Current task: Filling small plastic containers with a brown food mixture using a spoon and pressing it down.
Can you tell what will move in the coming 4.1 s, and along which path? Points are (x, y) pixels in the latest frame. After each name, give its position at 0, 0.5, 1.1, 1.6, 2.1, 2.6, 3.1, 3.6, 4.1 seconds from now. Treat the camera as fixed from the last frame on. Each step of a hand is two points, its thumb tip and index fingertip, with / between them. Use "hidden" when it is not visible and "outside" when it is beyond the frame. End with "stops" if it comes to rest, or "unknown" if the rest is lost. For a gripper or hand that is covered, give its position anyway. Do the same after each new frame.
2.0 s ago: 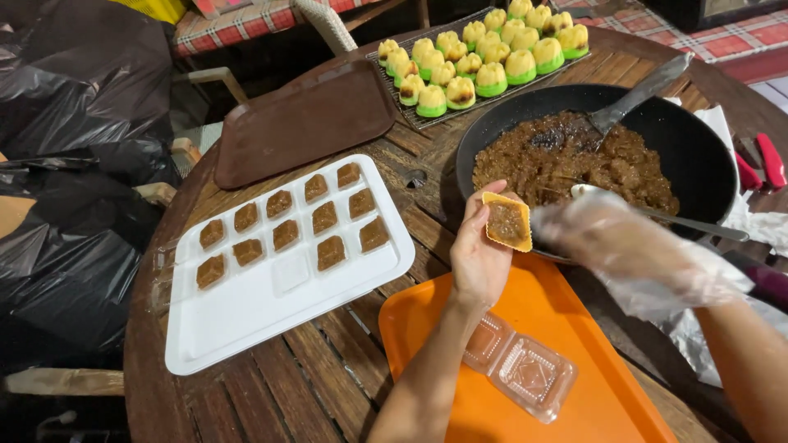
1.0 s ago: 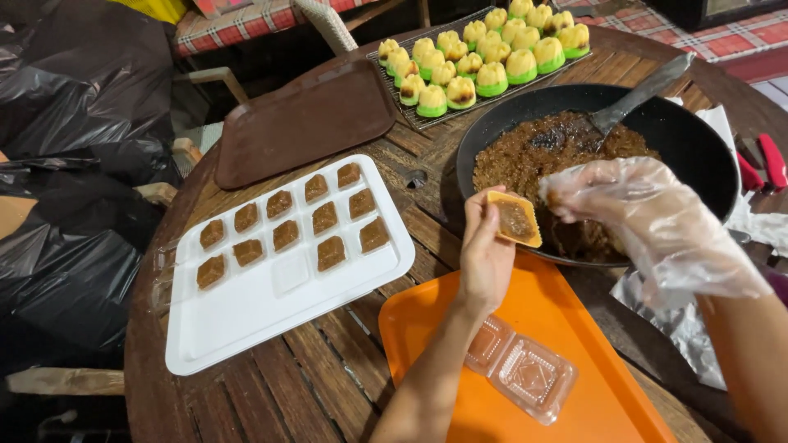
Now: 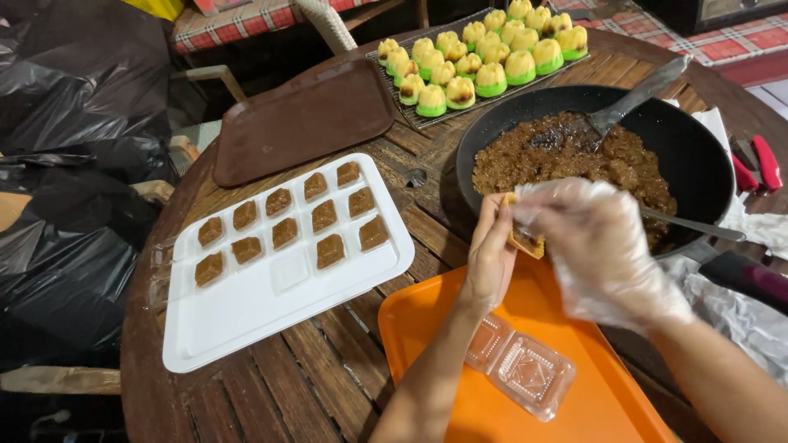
small yellow square mold with brown filling: (522, 230) (524, 235) (515, 230) (520, 231) (511, 222) (509, 226) (503, 215) (504, 221) (503, 227)
left hand: (505, 210)/(519, 215) (508, 210)/(516, 208) (498, 208)/(508, 214) (497, 209)/(505, 208) (486, 204)/(496, 208) (487, 205)/(495, 213) (483, 204)/(499, 209) (478, 205)/(491, 201) (477, 209)/(489, 205)
right hand: (530, 224)/(523, 211) (513, 215)/(512, 213) (523, 221)/(518, 212) (524, 223)/(501, 209) (521, 216)/(499, 203) (520, 198)/(513, 201) (523, 236)/(532, 245) (589, 205)/(549, 210) (535, 249)/(550, 245)

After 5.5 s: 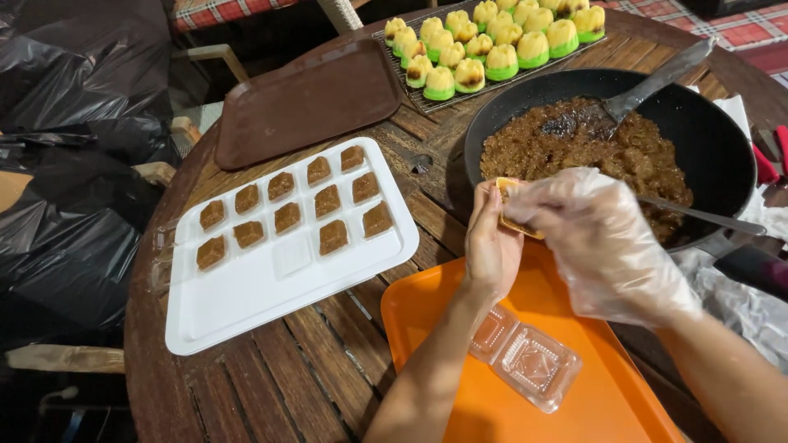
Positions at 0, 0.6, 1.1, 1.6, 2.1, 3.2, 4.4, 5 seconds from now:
small yellow square mold with brown filling: (515, 209) (501, 207) (509, 208) (508, 205) (505, 205) (497, 199) (500, 206) (496, 196)
left hand: (495, 192)/(506, 197) (483, 190)/(512, 182) (485, 188)/(498, 193) (483, 189)/(494, 197) (479, 187)/(501, 183) (480, 184)/(500, 190) (484, 184)/(501, 182) (483, 184)/(505, 194)
right hand: (525, 204)/(520, 201) (559, 239)/(496, 200) (565, 221)/(505, 182) (528, 203)/(501, 166) (531, 220)/(503, 186) (527, 252)/(498, 208) (524, 232)/(497, 193) (516, 252)/(495, 206)

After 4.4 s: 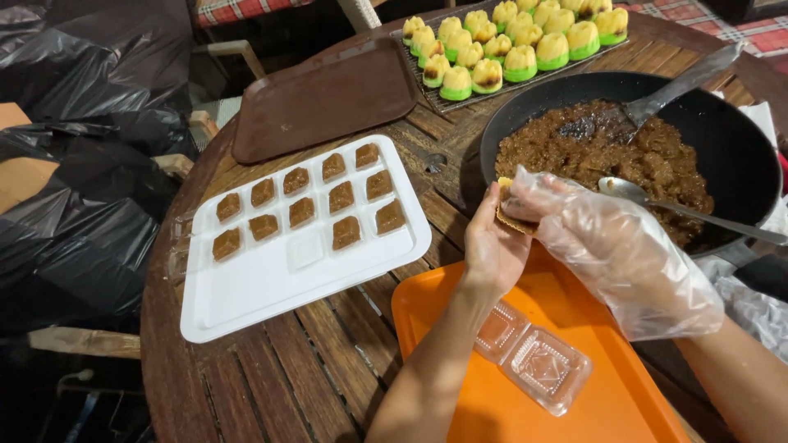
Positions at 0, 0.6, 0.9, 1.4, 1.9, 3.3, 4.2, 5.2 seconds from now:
left hand: (497, 185)/(514, 183) (496, 185)/(518, 196) (498, 186)/(520, 191) (503, 193)/(511, 196) (503, 196)/(512, 195) (513, 197)/(501, 176) (482, 183)/(517, 180) (477, 186)/(514, 171)
right hand: (537, 234)/(511, 194) (528, 254)/(508, 207) (544, 225)/(524, 183) (546, 220)/(530, 180) (513, 259)/(524, 181) (553, 219)/(532, 181) (514, 247)/(507, 177) (517, 239)/(507, 167)

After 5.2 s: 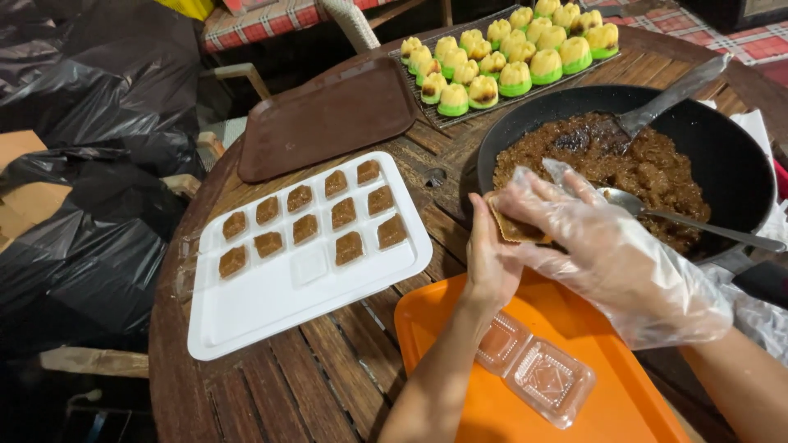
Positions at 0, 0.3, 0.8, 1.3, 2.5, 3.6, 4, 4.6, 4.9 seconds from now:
small yellow square mold with brown filling: (516, 221) (518, 218) (510, 221) (515, 223) (520, 228) (522, 217) (523, 217) (510, 224) (523, 250)
left hand: (475, 198)/(511, 182) (478, 196)/(516, 194) (479, 196)/(515, 182) (477, 199)/(520, 202) (483, 202)/(523, 205) (489, 203)/(520, 199) (491, 201)/(517, 198) (480, 201)/(515, 203) (485, 197)/(538, 215)
right hand: (513, 250)/(502, 180) (568, 222)/(536, 183) (526, 243)/(501, 196) (561, 218)/(565, 219) (582, 257)/(578, 275) (543, 221)/(541, 221) (566, 209)/(554, 200) (557, 220)/(546, 209) (544, 291)/(519, 248)

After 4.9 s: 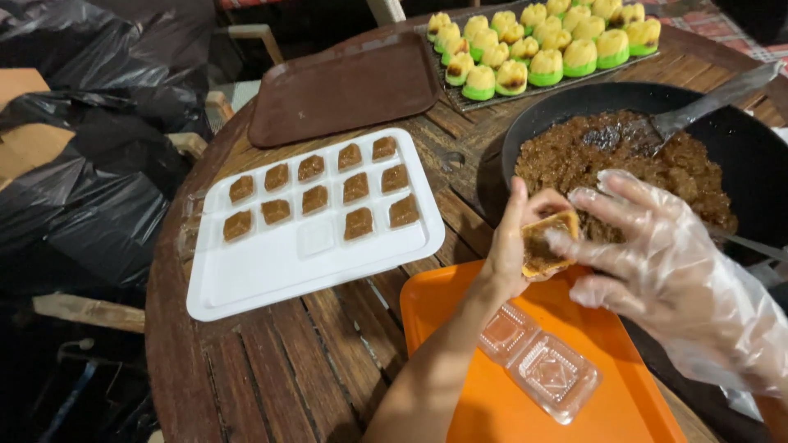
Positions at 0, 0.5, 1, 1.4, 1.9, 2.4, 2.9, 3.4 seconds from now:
small yellow square mold with brown filling: (548, 244) (554, 245) (556, 248) (582, 248) (582, 228) (564, 267) (550, 252) (551, 252)
left hand: (515, 185)/(566, 209) (524, 194)/(565, 204) (530, 246)/(550, 190) (558, 189)/(596, 213) (540, 203)/(589, 211) (603, 315)/(524, 222) (559, 263)/(522, 220) (517, 229)/(523, 221)
right hand: (573, 287)/(558, 240) (563, 300)/(538, 252) (557, 307)/(531, 267) (575, 270)/(567, 218) (596, 278)/(623, 185) (555, 312)/(554, 226) (565, 300)/(547, 231) (587, 280)/(565, 227)

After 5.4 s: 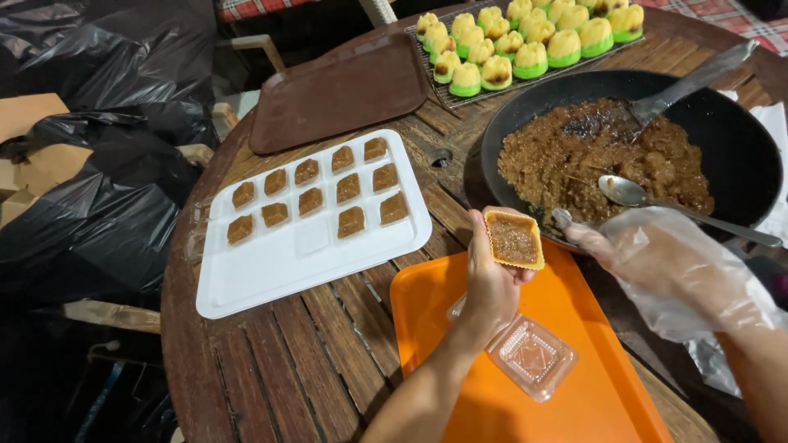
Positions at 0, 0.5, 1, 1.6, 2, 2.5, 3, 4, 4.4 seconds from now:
small yellow square mold with brown filling: (513, 240) (516, 243) (517, 244) (528, 246) (524, 244) (494, 228) (496, 228) (507, 235) (505, 229)
left hand: (473, 215)/(519, 223) (479, 216)/(520, 228) (482, 217)/(520, 229) (492, 220)/(522, 230) (488, 219)/(518, 229) (456, 212)/(501, 226) (459, 212)/(502, 224) (468, 212)/(515, 229) (472, 209)/(513, 215)
right hand: (567, 231)/(613, 273) (602, 252)/(582, 215) (595, 233)/(576, 238) (556, 238)/(550, 231) (556, 224)/(545, 213) (541, 249)/(514, 207) (540, 246)/(512, 216) (537, 239)/(505, 222) (575, 226)/(511, 212)

